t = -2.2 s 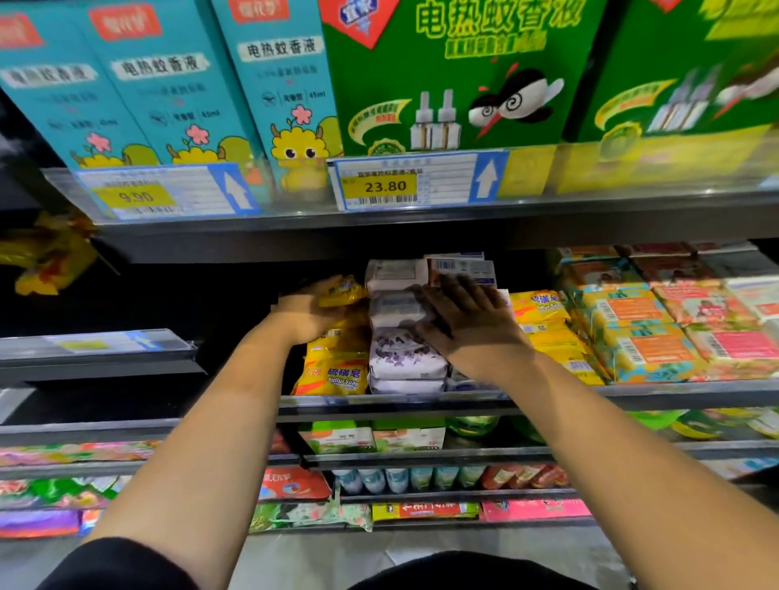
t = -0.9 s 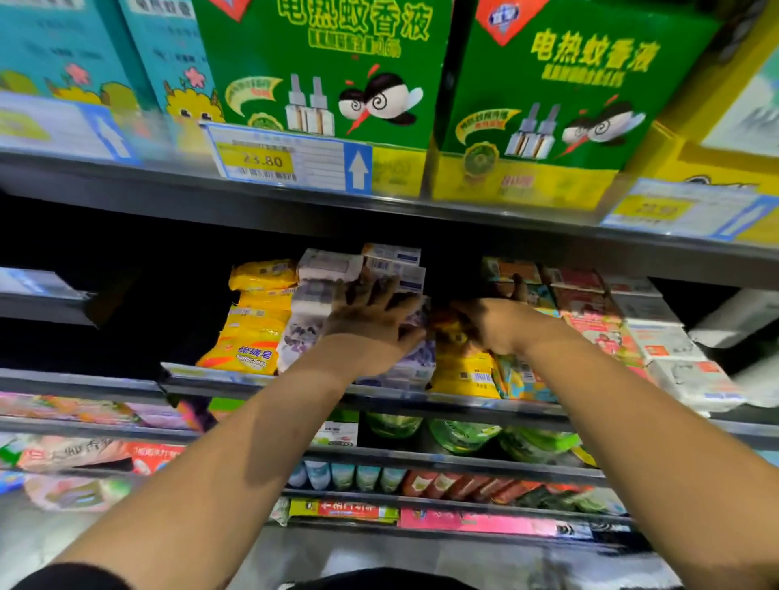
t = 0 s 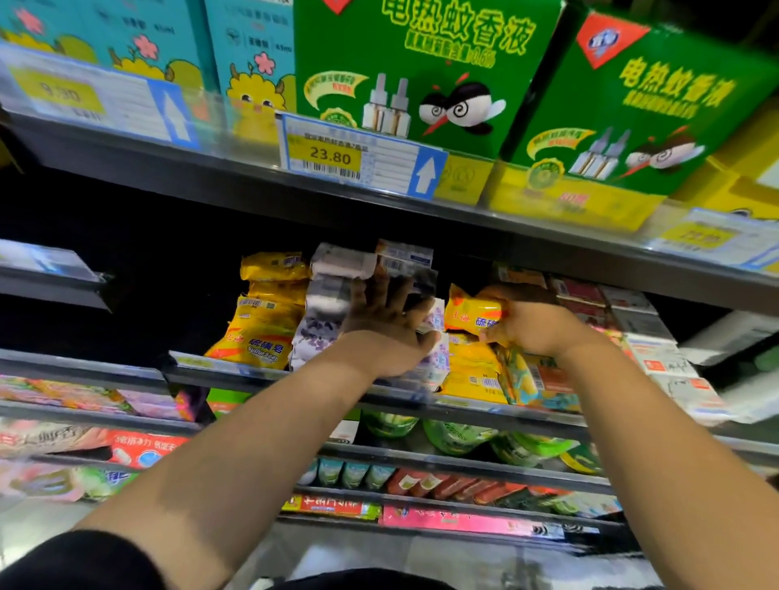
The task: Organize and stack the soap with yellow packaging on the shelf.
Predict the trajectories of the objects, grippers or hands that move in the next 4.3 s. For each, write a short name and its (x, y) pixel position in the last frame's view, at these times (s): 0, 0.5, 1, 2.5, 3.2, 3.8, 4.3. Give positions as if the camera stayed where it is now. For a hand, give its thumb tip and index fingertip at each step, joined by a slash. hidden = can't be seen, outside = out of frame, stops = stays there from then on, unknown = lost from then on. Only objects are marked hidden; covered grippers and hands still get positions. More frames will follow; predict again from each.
yellow soap packet: (473, 315) (505, 356) (507, 387) (519, 436) (556, 426) (532, 417) (467, 376)
left hand: (435, 329)/(431, 290) (451, 361)/(491, 309) (482, 362)/(472, 360) (483, 397)/(469, 397) (502, 414)/(484, 400) (493, 426)/(498, 377) (473, 378)/(451, 345)
right hand: (478, 339)/(474, 301) (506, 371)/(520, 344) (513, 391)/(492, 373) (537, 419)/(507, 391) (608, 479)/(524, 394) (557, 407)/(515, 377) (453, 401)/(458, 359)

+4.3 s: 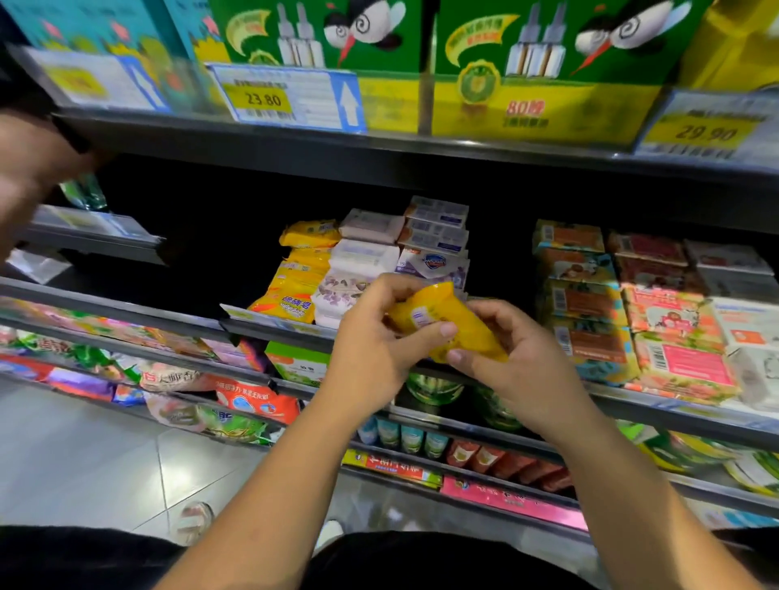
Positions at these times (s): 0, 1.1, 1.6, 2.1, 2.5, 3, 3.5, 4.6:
yellow soap packet: (446, 324) (419, 302) (406, 292) (356, 271) (316, 259) (321, 255) (300, 258) (300, 258)
yellow soap packet: (499, 310) (499, 310) (499, 310) (499, 310) (499, 310) (497, 315) (494, 320) (522, 287)
left hand: (457, 328)/(433, 293) (394, 277)/(382, 266) (377, 307)/(366, 284) (336, 284)/(337, 239) (301, 265)/(309, 239) (329, 254)/(339, 240) (458, 301)/(459, 256) (457, 302)/(455, 262)
right hand: (443, 353)/(451, 311) (436, 276)/(429, 292) (413, 242)/(405, 257) (368, 258)/(365, 239) (370, 284)/(391, 255) (400, 271)/(397, 257) (509, 330)/(488, 292) (516, 293)/(540, 280)

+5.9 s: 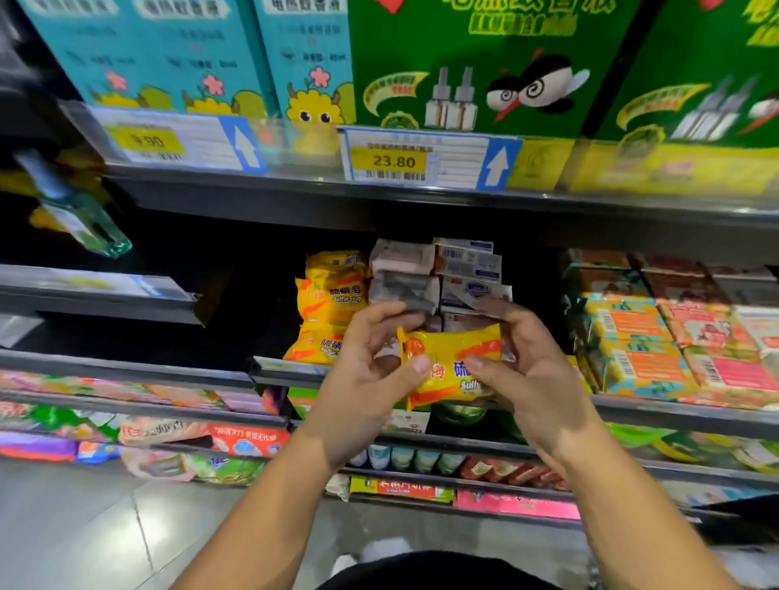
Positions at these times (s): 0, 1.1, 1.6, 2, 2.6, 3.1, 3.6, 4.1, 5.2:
yellow soap packet: (452, 365) (315, 374) (309, 410) (301, 396) (308, 409) (332, 396) (349, 349) (361, 331) (334, 314)
left hand: (437, 360)/(415, 310) (312, 379)/(318, 343) (299, 447)/(297, 346) (283, 397)/(298, 361) (299, 414)/(309, 379) (331, 403)/(329, 355) (367, 385)/(364, 324) (331, 303)/(331, 302) (329, 327)/(324, 281)
right hand: (462, 360)/(473, 306) (338, 395)/(338, 362) (335, 398)/(349, 359) (303, 423)/(318, 392) (312, 486)/(333, 390) (325, 430)/(331, 377) (330, 373)/(350, 302) (377, 323)/(381, 336) (382, 304)/(370, 277)

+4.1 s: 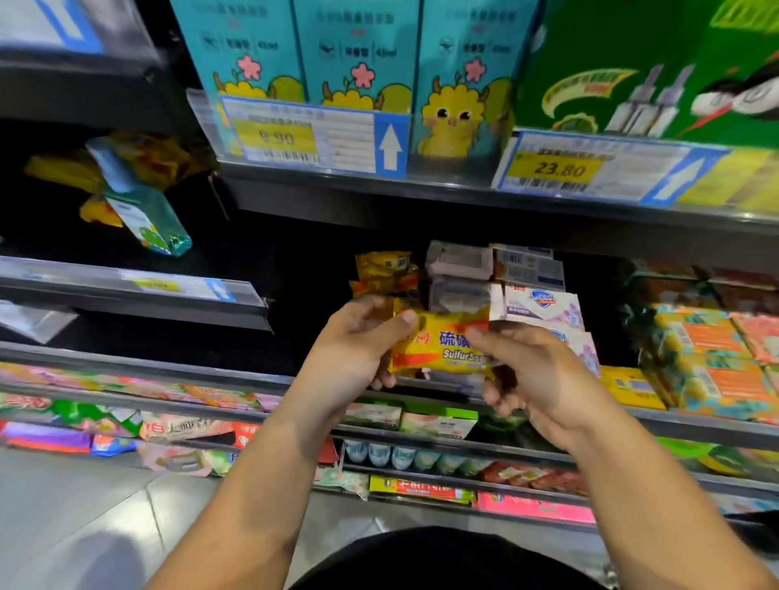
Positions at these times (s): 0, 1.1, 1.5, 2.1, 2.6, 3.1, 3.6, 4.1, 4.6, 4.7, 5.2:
yellow soap packet: (441, 342) (392, 319) (403, 336) (380, 331) stops
yellow soap packet: (631, 388) (631, 388) (631, 388) (631, 388) (619, 383) (681, 353) outside outside outside outside outside
left hand: (413, 313)/(406, 309) (392, 334)/(384, 285) (403, 344)/(410, 306) (532, 329)/(526, 295) (599, 362)/(590, 309) (587, 348)/(575, 312) (766, 414)/outside outside outside outside outside
right hand: (463, 335)/(466, 349) (458, 313)/(451, 285) (474, 326)/(474, 285) (621, 361)/(612, 334) (626, 383)/(601, 346) (656, 372)/(672, 341) outside outside outside outside outside

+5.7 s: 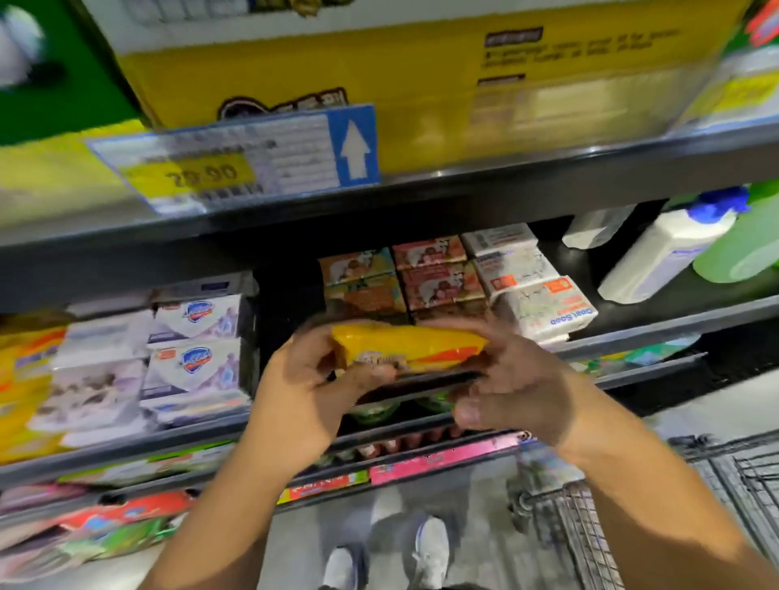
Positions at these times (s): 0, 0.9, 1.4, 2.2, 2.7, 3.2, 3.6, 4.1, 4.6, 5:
yellow soap packet: (12, 408) (12, 408) (12, 408) (12, 408) (12, 408) (12, 408) (12, 408) (12, 408) (38, 404) (10, 410)
yellow soap packet: (408, 348) (207, 417) (189, 447) (226, 443) (219, 405) (294, 357) (296, 375) stops
left hand: (412, 375)/(394, 337) (165, 446)/(174, 392) (142, 488)/(120, 405) (159, 413)/(182, 406) (176, 433)/(152, 409) (135, 382)/(140, 322) (131, 389)/(151, 331) (115, 379)/(123, 337) (21, 443)/(7, 392) outside
right hand: (453, 414)/(424, 327) (215, 449)/(235, 397) (182, 488)/(219, 399) (219, 445)/(226, 445) (193, 417)/(200, 395) (277, 371)/(271, 333) (276, 367)/(281, 346) (231, 343)/(222, 316) (23, 375)/(21, 351) (30, 376)/(4, 350)

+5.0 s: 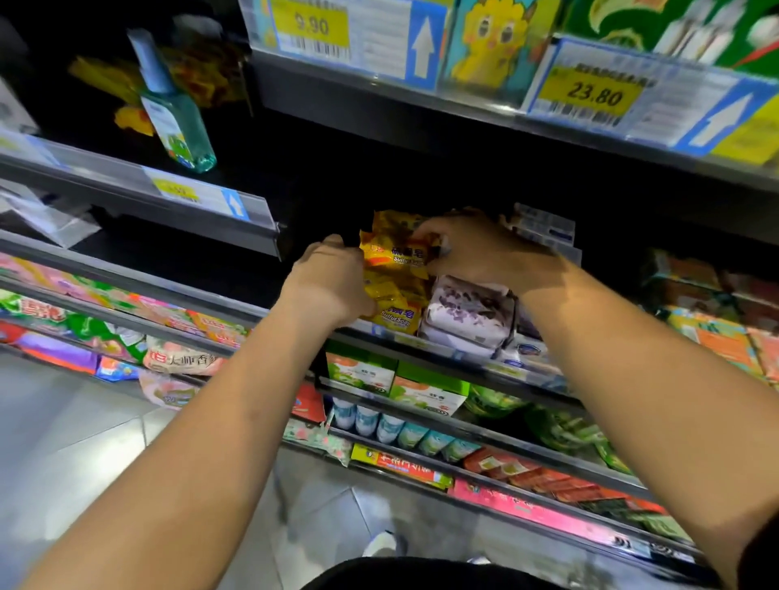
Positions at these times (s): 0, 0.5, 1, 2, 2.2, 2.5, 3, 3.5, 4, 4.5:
yellow soap packet: (396, 249) (391, 253) (532, 249) outside (777, 318) (769, 312) (760, 314) (639, 300) (607, 306) (598, 306)
yellow soap packet: (383, 287) (362, 284) (439, 256) (656, 306) (664, 309) (656, 315) (629, 352) (618, 341) stops
left hand: (375, 305)/(355, 269) (373, 301)/(344, 264) (460, 274)/(425, 237) (679, 288)/(675, 282) (685, 290)/(670, 289) (650, 292)/(653, 292) (636, 327)/(637, 328) (597, 300)/(572, 282) (606, 301)/(577, 262) (590, 298)/(583, 255)
right hand: (421, 270)/(408, 241) (416, 266)/(403, 238) (552, 272)/(560, 242) outside outside outside (769, 333)/outside (660, 313)/(656, 284) (633, 316)/(613, 293) (614, 313)/(607, 308)

